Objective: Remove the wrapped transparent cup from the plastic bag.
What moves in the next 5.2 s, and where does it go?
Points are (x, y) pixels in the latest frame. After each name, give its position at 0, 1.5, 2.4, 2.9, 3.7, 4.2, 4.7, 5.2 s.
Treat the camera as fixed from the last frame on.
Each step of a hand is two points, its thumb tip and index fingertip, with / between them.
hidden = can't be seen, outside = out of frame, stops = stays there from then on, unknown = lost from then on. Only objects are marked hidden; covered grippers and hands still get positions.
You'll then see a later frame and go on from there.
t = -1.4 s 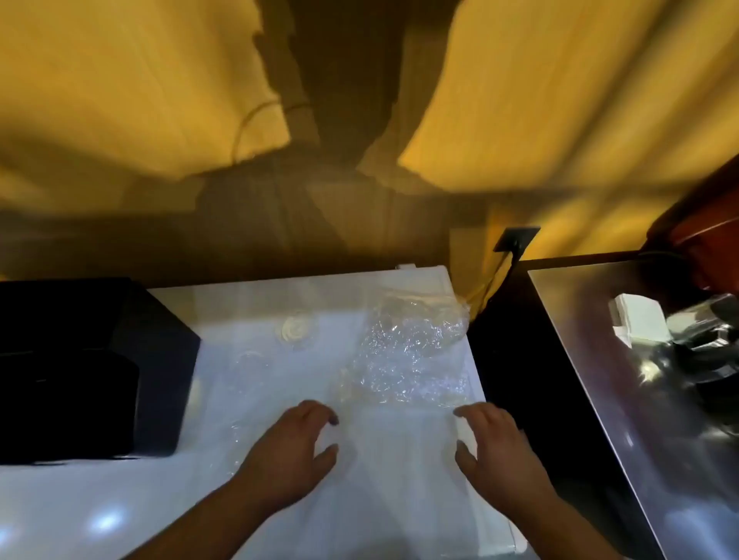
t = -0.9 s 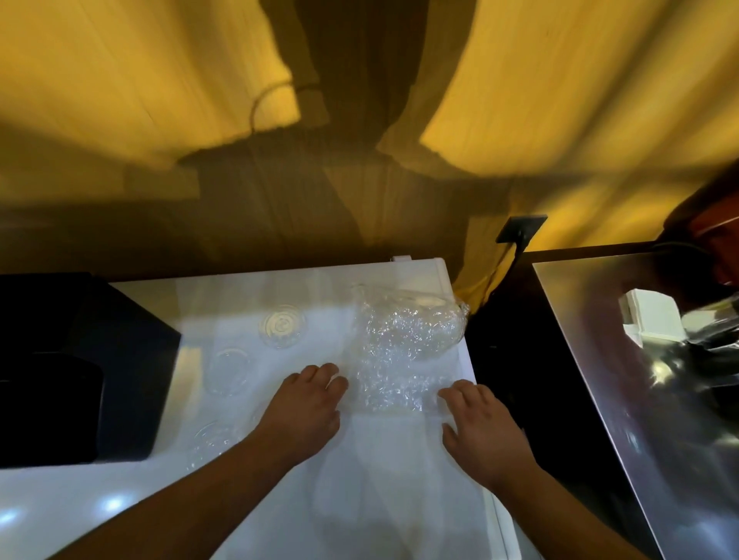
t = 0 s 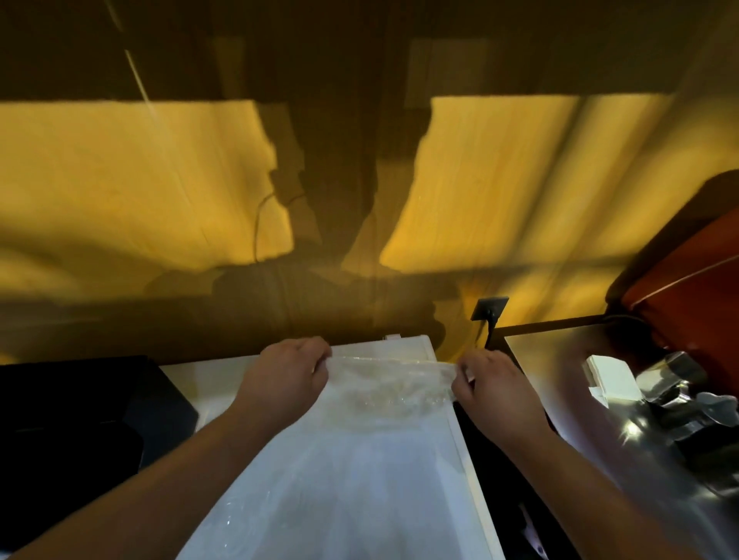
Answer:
clear plastic bag: (389, 390) (397, 428) (385, 435) (381, 409) (390, 428) (385, 462) (383, 453) (388, 469)
stack of clear plastic lids: (393, 398) (391, 443) (384, 467) (386, 450) (391, 437) (388, 468) (390, 475) (378, 469)
left hand: (322, 362)/(324, 360) (363, 410)/(363, 403) (380, 383)/(372, 405) (335, 356)/(322, 366) (357, 378)/(347, 384) (364, 390)/(347, 405) (351, 390)/(340, 406) (318, 392)/(327, 426)
right hand: (453, 373)/(458, 379) (440, 395)/(438, 389) (394, 387)/(384, 409) (433, 381)/(431, 400) (409, 384)/(406, 369) (377, 442)/(381, 397) (380, 469)/(375, 416) (378, 487)/(375, 439)

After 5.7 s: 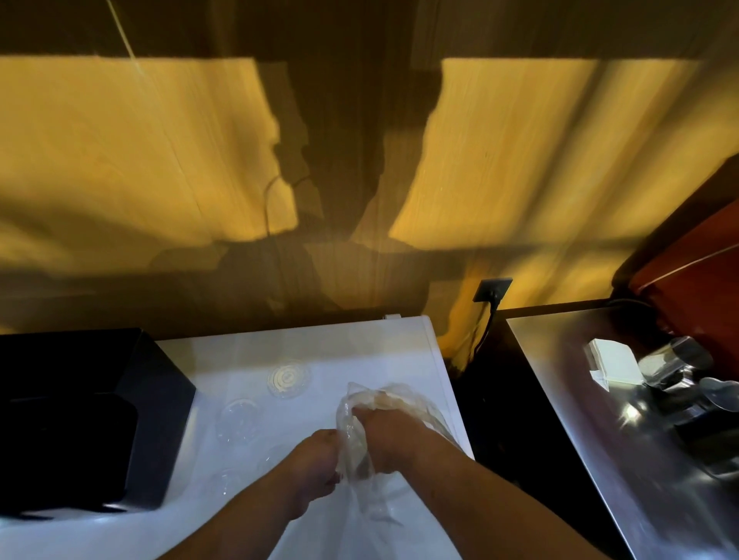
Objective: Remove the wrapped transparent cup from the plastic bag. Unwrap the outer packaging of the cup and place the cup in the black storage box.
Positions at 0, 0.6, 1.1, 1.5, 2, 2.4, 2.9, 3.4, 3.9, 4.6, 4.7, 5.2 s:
clear plastic bag: (375, 445) (378, 448) (358, 397) (339, 380) (297, 394) stops
stack of clear plastic lids: (364, 450) (367, 447) (345, 399) (456, 311) (356, 350) (202, 387) outside outside outside outside outside outside
left hand: (354, 436)/(358, 443) (338, 430)/(346, 444) (323, 414)/(328, 422) (276, 407)/(275, 406) (289, 393)/(255, 384) (220, 453)/(142, 362) outside outside outside outside outside outside
right hand: (362, 469)/(360, 429) (361, 436)/(360, 424) (348, 421)/(336, 368) (447, 324)/(470, 283) (347, 346)/(340, 328) (203, 368)/(177, 360) outside outside outside outside outside outside

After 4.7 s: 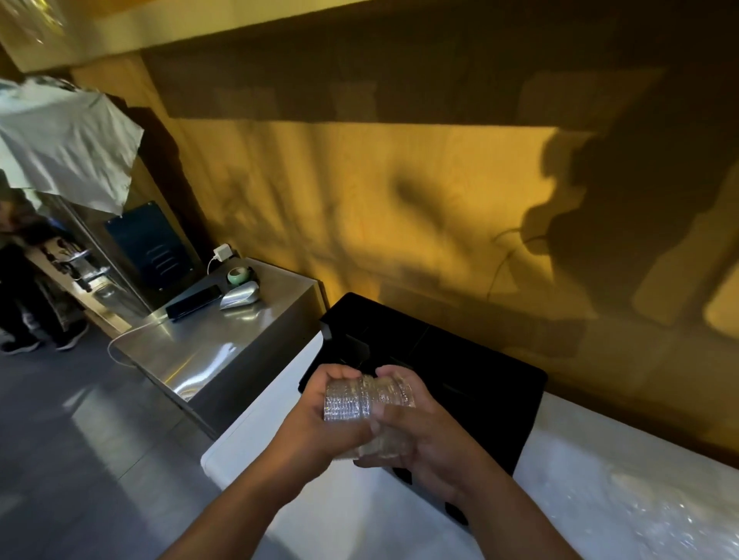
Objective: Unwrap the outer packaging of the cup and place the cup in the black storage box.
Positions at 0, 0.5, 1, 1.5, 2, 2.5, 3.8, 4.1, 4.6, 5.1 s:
stack of clear plastic lids: (367, 410) (259, 385) (236, 365) (264, 361) (251, 350) (262, 357) (252, 356) (251, 358) (289, 359) (291, 368)
left hand: (377, 437)/(361, 377) (261, 407)/(257, 357) (236, 386)/(243, 338) (251, 377)/(270, 333) (241, 356)/(255, 322) (247, 358)/(257, 327) (251, 373)/(262, 330) (243, 359)/(260, 326) (264, 360)/(258, 328) (259, 358)/(266, 331)
right hand: (367, 410)/(373, 375) (254, 371)/(273, 353) (222, 355)/(262, 343) (263, 359)/(288, 344) (282, 375)/(318, 328) (300, 398)/(317, 345) (244, 348)/(269, 336) (245, 347)/(268, 336) (284, 368)/(320, 325) (307, 397)/(316, 343)

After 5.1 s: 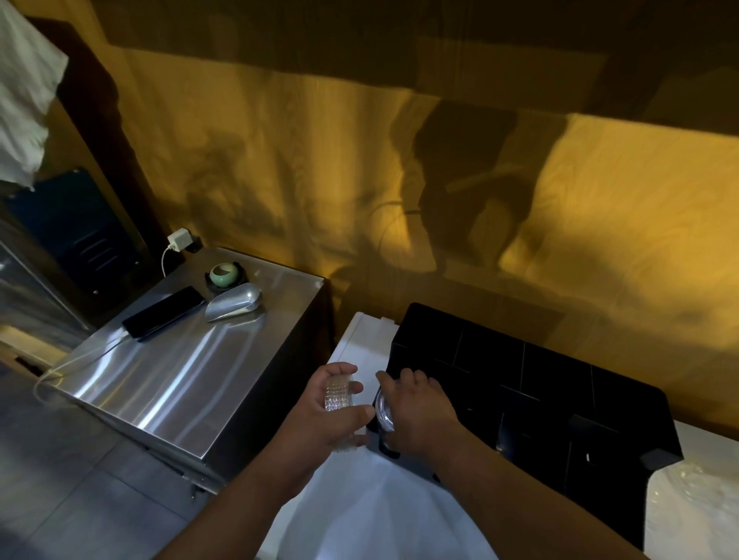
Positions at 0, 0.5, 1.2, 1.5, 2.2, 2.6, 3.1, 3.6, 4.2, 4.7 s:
stack of clear plastic lids: (381, 410) (340, 405) (369, 405) (397, 406) (408, 406) (401, 396) (403, 403) (405, 410) (401, 410) (398, 409)
left hand: (376, 413)/(360, 370) (378, 415)/(361, 371) (409, 413)/(390, 364) (399, 411)/(398, 378) (384, 373)/(392, 392) (398, 390)/(391, 366) (398, 394)/(393, 370) (401, 406)/(397, 374) (396, 441)/(392, 405) (390, 468)/(388, 443)
right hand: (383, 436)/(381, 368) (381, 434)/(386, 370) (380, 416)/(367, 414) (394, 418)/(388, 404) (431, 411)/(424, 389) (417, 421)/(424, 386) (426, 400)/(433, 388) (421, 405)/(430, 386) (417, 428)/(419, 411) (419, 438)/(419, 420)

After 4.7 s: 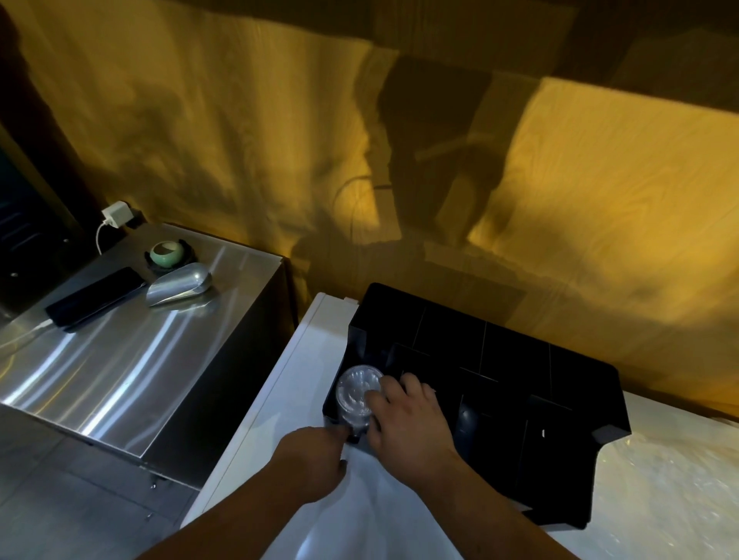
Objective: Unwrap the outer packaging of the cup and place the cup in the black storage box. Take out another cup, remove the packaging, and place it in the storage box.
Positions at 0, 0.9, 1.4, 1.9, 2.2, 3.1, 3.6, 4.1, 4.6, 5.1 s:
clear plastic lid: hidden hidden hidden hidden hidden hidden hidden outside (653, 550) (635, 545)
clear plastic lid: hidden hidden hidden hidden hidden hidden hidden outside outside (693, 551)
left hand: (348, 455)/(347, 429) (356, 454)/(360, 390) (354, 449)/(339, 412) (349, 540)/(330, 508) outside outside outside/(630, 523) outside/(679, 544) (649, 523)/(660, 528) (629, 515)/(643, 523)
right hand: (376, 425)/(378, 406) (368, 445)/(364, 392) (359, 438)/(359, 405) (375, 532)/(379, 505) outside outside outside outside outside/(671, 536) (706, 549)/(698, 559)

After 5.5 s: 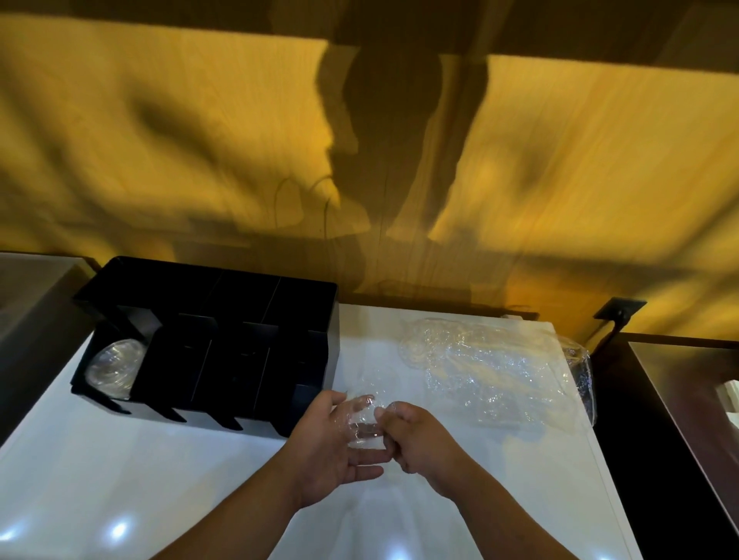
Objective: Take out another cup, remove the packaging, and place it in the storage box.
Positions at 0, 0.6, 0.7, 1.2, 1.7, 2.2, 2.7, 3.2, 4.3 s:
clear plastic lid: (358, 420) (350, 404) (346, 403) (322, 409) (325, 397) (326, 422) (334, 415) (341, 416) (331, 444)
clear plastic lid: (367, 423) (352, 406) (349, 404) (325, 409) (327, 397) (328, 422) (336, 414) (342, 416) (333, 444)
clear plastic lid: (375, 383) (375, 383) (377, 366) (371, 379) (341, 396) (349, 422) (344, 422) (348, 422) (337, 442)
clear plastic lid: (420, 346) (420, 346) (420, 346) (420, 346) (420, 346) (420, 346) (402, 354) (386, 392) (375, 410)
left hand: (343, 396)/(374, 407) (350, 386)/(362, 385) (343, 385)/(358, 382) (325, 384)/(343, 381) (316, 360)/(354, 387) (333, 395)/(348, 403) (337, 379)/(352, 388) (344, 384)/(356, 392) (337, 415)/(351, 425)
right hand: (376, 408)/(383, 434) (365, 383)/(367, 363) (364, 390)/(364, 359) (373, 376)/(369, 366) (338, 378)/(342, 396) (357, 399)/(358, 397) (377, 381)/(384, 348) (375, 424)/(372, 392) (388, 408)/(388, 420)

